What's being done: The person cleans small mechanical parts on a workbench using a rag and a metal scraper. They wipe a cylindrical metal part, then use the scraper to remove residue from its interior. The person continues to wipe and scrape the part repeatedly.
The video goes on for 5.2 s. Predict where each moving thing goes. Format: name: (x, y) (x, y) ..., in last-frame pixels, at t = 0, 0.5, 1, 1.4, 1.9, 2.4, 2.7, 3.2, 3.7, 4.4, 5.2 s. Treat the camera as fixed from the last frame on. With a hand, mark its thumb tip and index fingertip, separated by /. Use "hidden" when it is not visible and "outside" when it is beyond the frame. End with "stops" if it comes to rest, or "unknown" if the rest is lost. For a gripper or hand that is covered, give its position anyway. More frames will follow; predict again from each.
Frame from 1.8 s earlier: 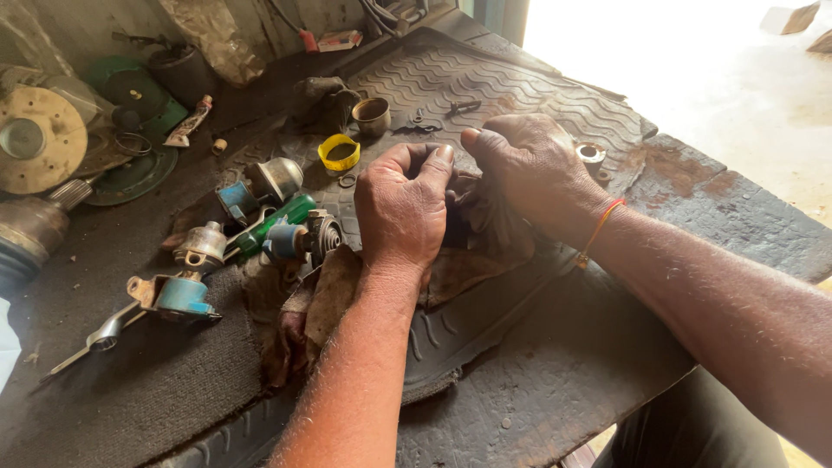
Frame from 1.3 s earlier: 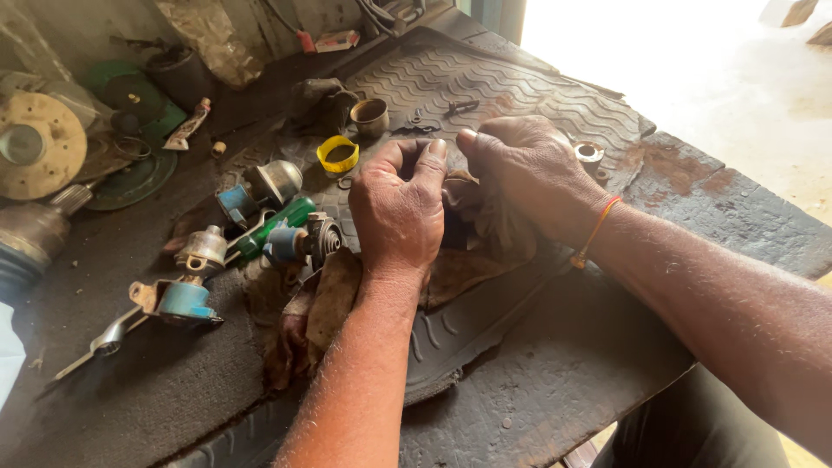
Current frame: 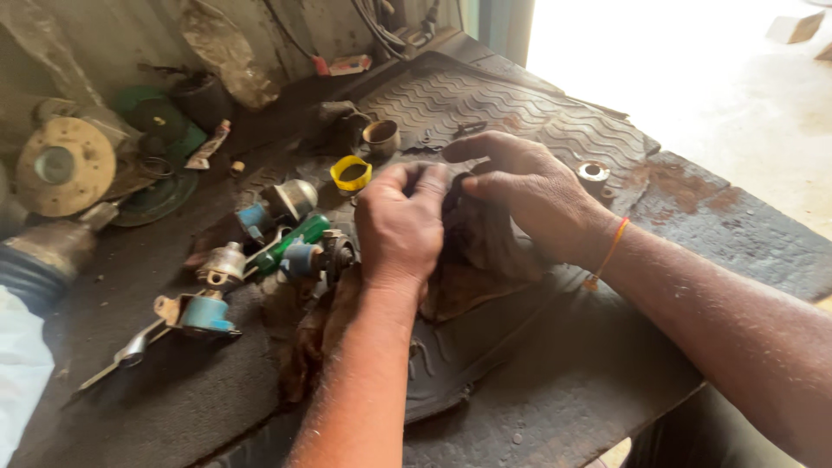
dirty brown rag: (478, 254) (480, 261) (480, 261) (480, 261) (489, 246) (485, 248) (485, 248) (448, 267) (452, 265) (461, 228) (457, 210)
small dark metal ring part: hidden (425, 175) (446, 181) (452, 183) (433, 172) (418, 166) (407, 159) (386, 147) (391, 150) hidden hidden
left hand: (441, 166)/(439, 172) (416, 172)/(417, 175) (440, 177)/(445, 184) (448, 183)/(450, 190) (429, 170)/(433, 185) (411, 164)/(410, 175) (380, 148)/(380, 154) (379, 147)/(382, 155) (383, 150)/(384, 158) (390, 155)/(403, 161) (360, 157)/(373, 150)
right hand: (477, 184)/(450, 158) (477, 171)/(463, 149) (459, 188)/(452, 170) (464, 179)/(468, 171) (488, 145)/(483, 159) (500, 118)/(483, 138) (485, 139)/(498, 140) (470, 294)/(426, 268) (465, 292)/(440, 276) (447, 202)/(431, 178) (408, 184)/(400, 170)

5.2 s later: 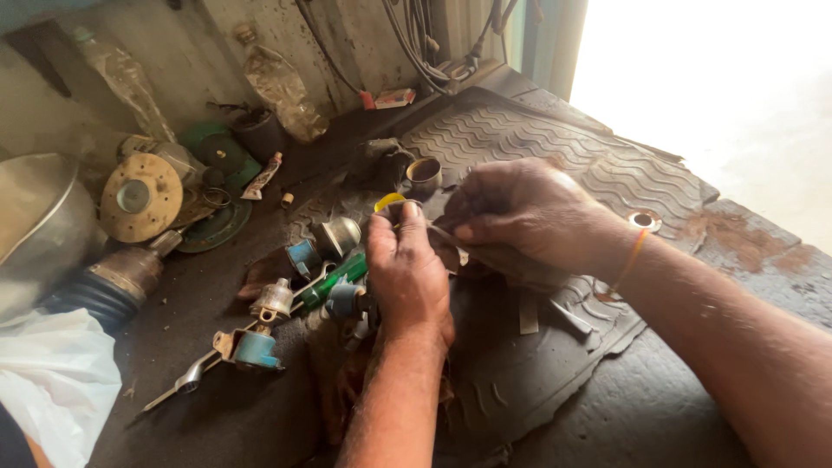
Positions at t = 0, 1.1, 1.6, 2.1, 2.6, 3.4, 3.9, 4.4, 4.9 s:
dirty brown rag: (501, 257) (481, 245) (455, 235) (460, 225) (481, 253) (497, 254) (491, 260) (486, 259) (498, 252)
left hand: (407, 204)/(419, 197) (432, 216)/(438, 205) (443, 215)/(444, 201) (427, 216)/(453, 203) (438, 208)/(434, 199) (444, 207)/(460, 203) (441, 206)/(456, 206) (440, 211)/(450, 204) (454, 211)/(465, 207)
right hand: (453, 234)/(445, 219) (467, 212)/(444, 205) (448, 214)/(456, 203) (463, 199)/(468, 191) (455, 212)/(445, 200) (460, 199)/(470, 206) (464, 214)/(462, 210) (461, 216)/(450, 204) (469, 198)/(476, 202)

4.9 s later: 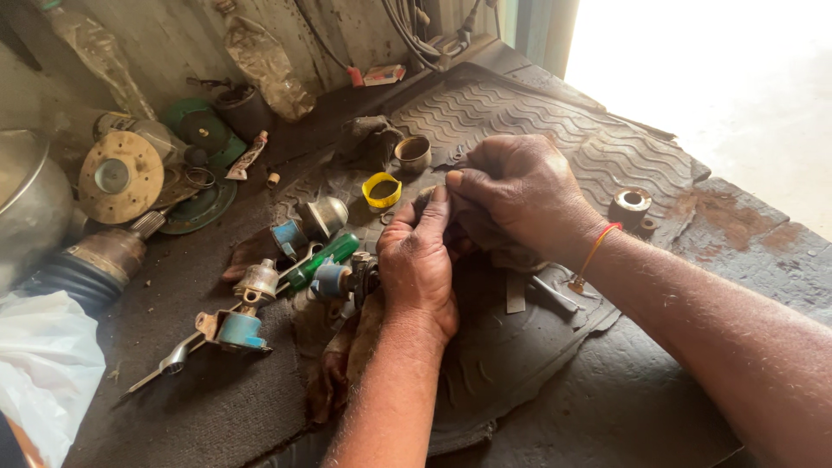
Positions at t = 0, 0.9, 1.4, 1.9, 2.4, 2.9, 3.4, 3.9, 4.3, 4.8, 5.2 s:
dirty brown rag: (484, 231) (487, 234) (482, 233) (482, 231) (485, 217) (495, 218) (490, 219) (490, 223) (496, 231) (486, 217) (487, 223)
left hand: (439, 189)/(450, 184) (436, 189)/(446, 184) (437, 188)/(444, 181) (418, 180)/(430, 178) (443, 197)/(435, 148) (453, 189)/(433, 151) (453, 194)/(436, 150) (448, 202)/(430, 156) (453, 211)/(435, 156) (441, 205)/(422, 157) (446, 204)/(438, 170)
right hand: (453, 175)/(462, 180) (458, 190)/(445, 177) (453, 188)/(439, 181) (457, 193)/(449, 194) (466, 180)/(462, 193) (476, 173)/(465, 165) (466, 172)/(455, 185) (483, 213)/(466, 189) (460, 189)/(467, 202) (475, 168)/(468, 186) (469, 191)/(455, 192)

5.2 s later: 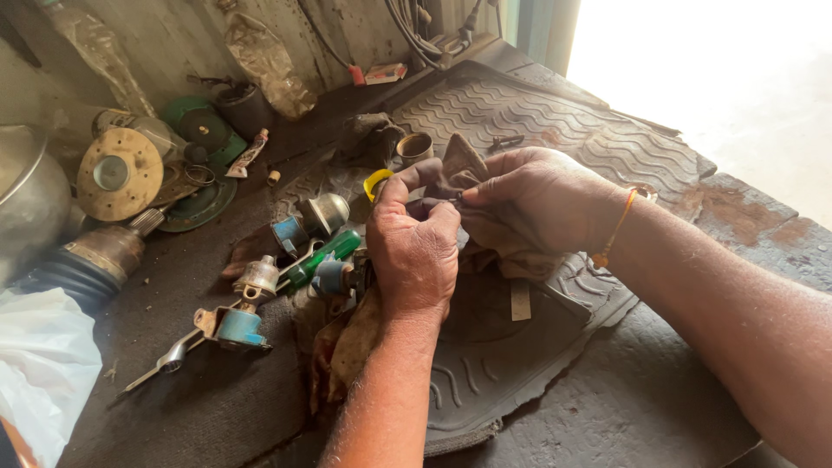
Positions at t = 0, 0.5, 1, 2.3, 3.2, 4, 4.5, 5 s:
dirty brown rag: (491, 224) (491, 221) (497, 230) (494, 242) (509, 234) (509, 236) (504, 238) (505, 244)
small dark metal ring part: hidden hidden hidden (437, 195) hidden hidden (461, 172) (453, 177)
left hand: (450, 204)/(441, 169) (462, 191)/(453, 188) (466, 191)/(444, 188) (440, 195)/(448, 183) (418, 181)/(420, 181) (451, 187)/(457, 181) (423, 180)/(418, 171) (444, 191)/(442, 176)
right hand: (473, 190)/(459, 192) (473, 185)/(456, 183) (478, 188)/(454, 173) (451, 186)/(441, 180) (470, 167)/(464, 158) (470, 159)/(472, 164) (476, 164)/(469, 164) (471, 169)/(461, 174)

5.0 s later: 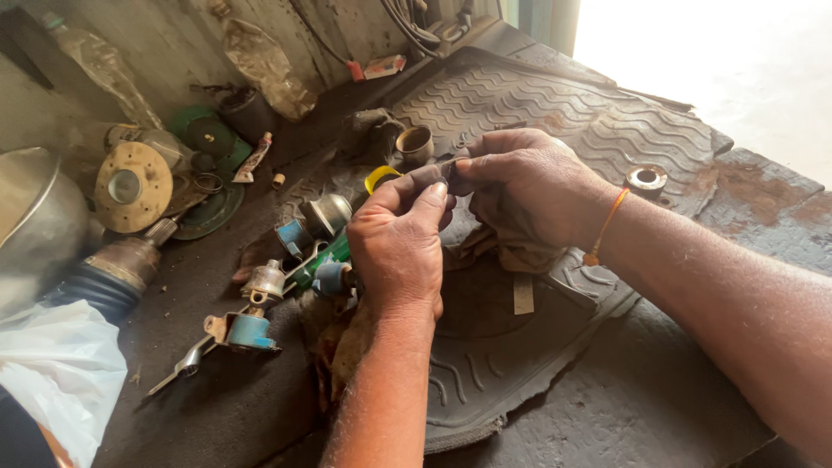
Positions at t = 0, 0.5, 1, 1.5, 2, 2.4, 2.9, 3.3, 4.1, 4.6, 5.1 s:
dirty brown rag: (504, 234) (511, 238) (507, 238) (510, 238) (509, 238) (508, 229) (504, 240) (460, 283) (341, 324) (348, 316) (351, 318)
left hand: (439, 185)/(437, 170) (439, 180)/(432, 166) (449, 186)/(444, 170) (442, 179)/(443, 169) (437, 176)/(437, 171) (439, 175)/(428, 173) (425, 152)/(427, 148) (399, 137)/(402, 141) (387, 136)/(382, 136) (417, 140)/(418, 139) (420, 128)/(416, 130)
right hand: (465, 161)/(457, 166) (461, 180)/(455, 176) (466, 181)/(452, 183) (462, 179)/(446, 180) (462, 179)/(446, 182) (465, 155)/(460, 162) (461, 164)/(468, 168) (466, 286)/(463, 266) (384, 343)/(371, 329) (391, 336)/(372, 321) (395, 350)/(371, 340)

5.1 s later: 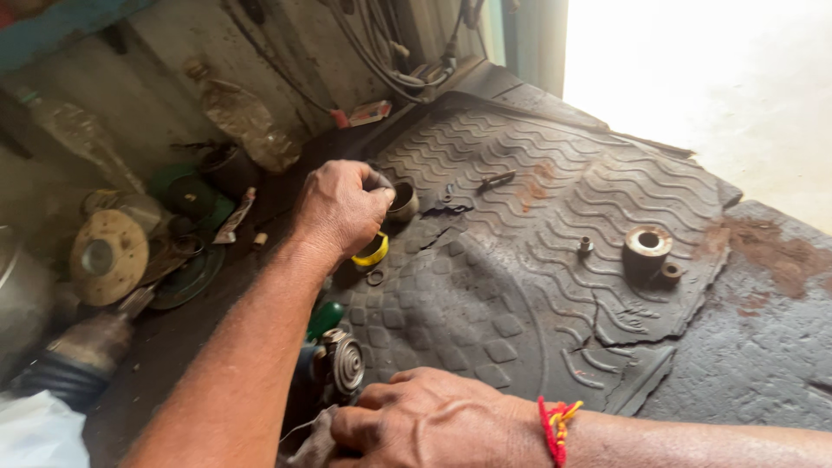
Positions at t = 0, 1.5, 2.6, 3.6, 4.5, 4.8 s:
dirty brown rag: (315, 442) outside (365, 462) hidden (456, 362) (473, 353)
small metal pin: (585, 247) (585, 247) (585, 247) hidden hidden (430, 235)
left hand: (391, 193)/(388, 193) (312, 355)/(311, 348) (307, 343)/(307, 334) (588, 230)/(592, 204) (330, 250)/(331, 236) (418, 254)/(425, 245)
right hand: outside/(340, 466) outside outside/(387, 466) (378, 421)/(369, 396) (447, 195)/(425, 191) (490, 202)/(461, 169)

